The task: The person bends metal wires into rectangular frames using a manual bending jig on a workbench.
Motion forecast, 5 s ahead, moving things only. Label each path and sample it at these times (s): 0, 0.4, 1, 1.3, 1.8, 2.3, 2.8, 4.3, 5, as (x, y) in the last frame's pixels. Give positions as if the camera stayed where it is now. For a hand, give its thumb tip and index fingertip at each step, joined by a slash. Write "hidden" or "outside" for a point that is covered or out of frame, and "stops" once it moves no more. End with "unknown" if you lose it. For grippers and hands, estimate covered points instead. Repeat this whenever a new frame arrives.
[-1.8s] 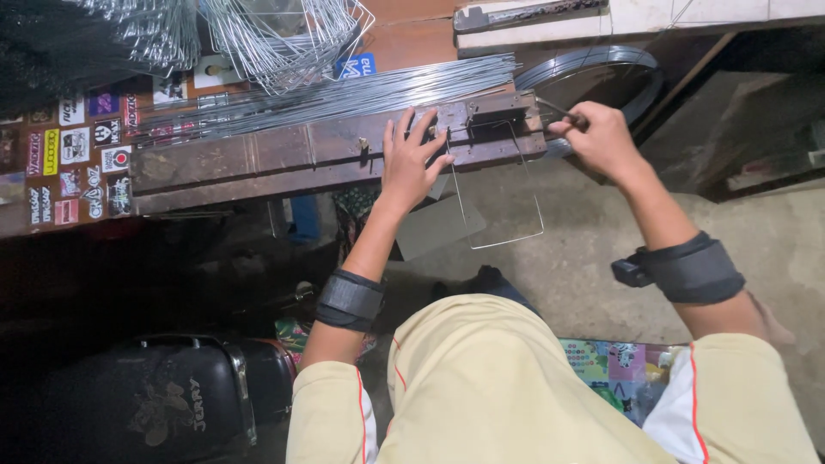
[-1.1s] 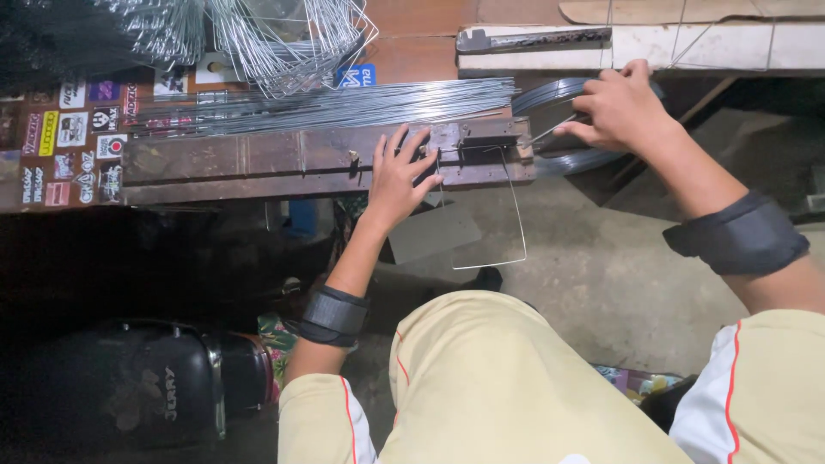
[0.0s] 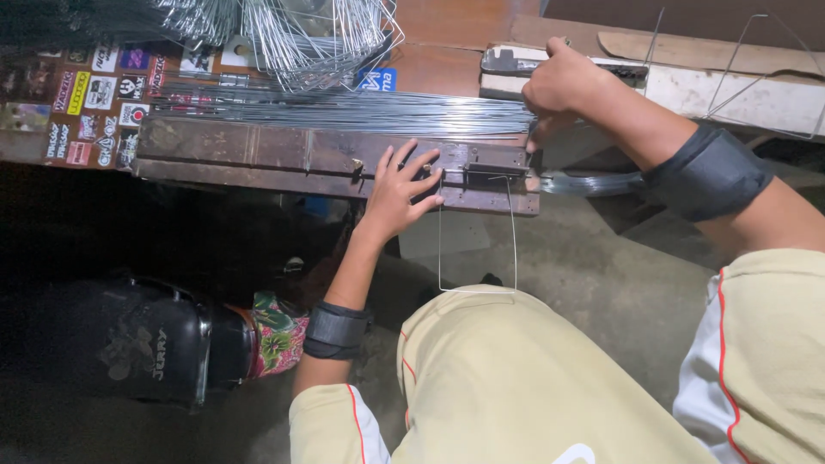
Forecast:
wooden-handled bending tool: (541, 113) (558, 120) (567, 128) (570, 133) (574, 136) (574, 137) (578, 154) (567, 192) (543, 214)
left hand: (440, 203)/(439, 177) (442, 202)/(442, 176) (440, 201)/(441, 175) (438, 201)/(440, 176) (437, 199)/(440, 174) (434, 195)/(438, 172) (431, 191)/(435, 168) (428, 187)/(431, 165) (428, 186)/(426, 162)
right hand: (536, 155)/(559, 114) (546, 153)/(570, 123) (548, 157)/(578, 133) (549, 161)/(579, 141) (551, 162)/(584, 140) (549, 159)/(574, 139) (550, 160)/(583, 162) (544, 180)/(577, 214) (519, 221)/(536, 216)

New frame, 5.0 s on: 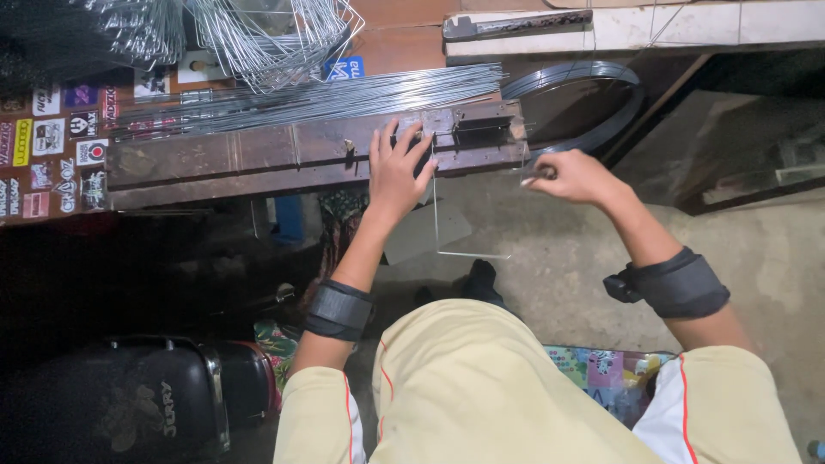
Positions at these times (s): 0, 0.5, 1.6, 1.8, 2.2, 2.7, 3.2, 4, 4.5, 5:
rectangular bent wire frame: (478, 196) (483, 196) (492, 191) (490, 188) (495, 186) (491, 185) (497, 184) (468, 145) (358, 156) (337, 176)
wooden-handled bending tool: (547, 173) (539, 178) (540, 151) (538, 148) (542, 147) (537, 145) (545, 141) (551, 124) (484, 88) (436, 104)
left hand: (434, 164)/(428, 140) (435, 192)/(435, 184) (452, 171)/(453, 178) (453, 173)/(453, 169) (458, 172)/(450, 150) (455, 169)/(444, 144) (456, 177)/(446, 144) (427, 163)/(416, 121) (329, 171)/(304, 127) (306, 198)/(292, 158)
right hand: (526, 182)/(538, 176) (522, 187)/(528, 186) (530, 171)/(527, 178) (527, 167)/(528, 177) (530, 163)/(523, 173) (526, 167)/(518, 174) (530, 156)/(524, 163) (528, 139)/(520, 132) (492, 115)/(485, 91) (442, 125)/(426, 110)

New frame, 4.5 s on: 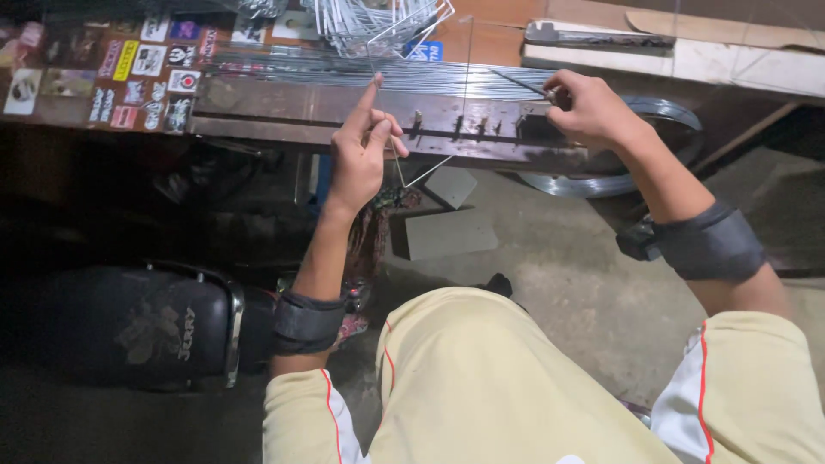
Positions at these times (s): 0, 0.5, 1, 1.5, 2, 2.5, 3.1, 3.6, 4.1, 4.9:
rectangular bent wire frame: (420, 113) (394, 131) (397, 132) (407, 120) (477, 97) (515, 131) (534, 111) (572, 106) (604, 124) (589, 110)
wooden-handled bending tool: (541, 93) (492, 100) (483, 109) (483, 109) (487, 118) stops
left hand: (389, 122)/(378, 74) (360, 145)/(357, 105) (363, 147)/(366, 114) (351, 128)/(352, 97) (422, 99)/(418, 64) (479, 128)/(488, 90) (483, 119)/(477, 84) (516, 68)/(519, 51) (565, 87)/(577, 78) (531, 72)/(539, 68)
right hand: (552, 108)/(550, 84) (500, 109)/(488, 92) (504, 123)/(480, 96) (500, 124)/(493, 90) (520, 155)/(527, 99) (546, 174)/(548, 122) (578, 160)/(578, 116) (636, 143)/(626, 109) (649, 139)/(630, 113) (654, 141)/(636, 124)

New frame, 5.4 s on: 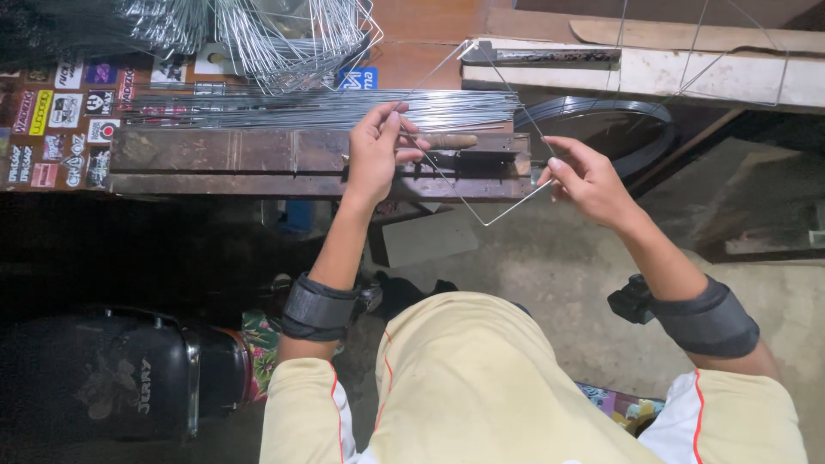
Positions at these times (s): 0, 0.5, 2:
rectangular bent wire frame: (477, 134) (481, 164) (432, 84)
left hand: (394, 113)/(407, 105) (417, 129)/(431, 125) (348, 86)/(328, 58)
right hand: (552, 166)/(543, 143) (545, 173)/(531, 161) (529, 108)/(516, 103)

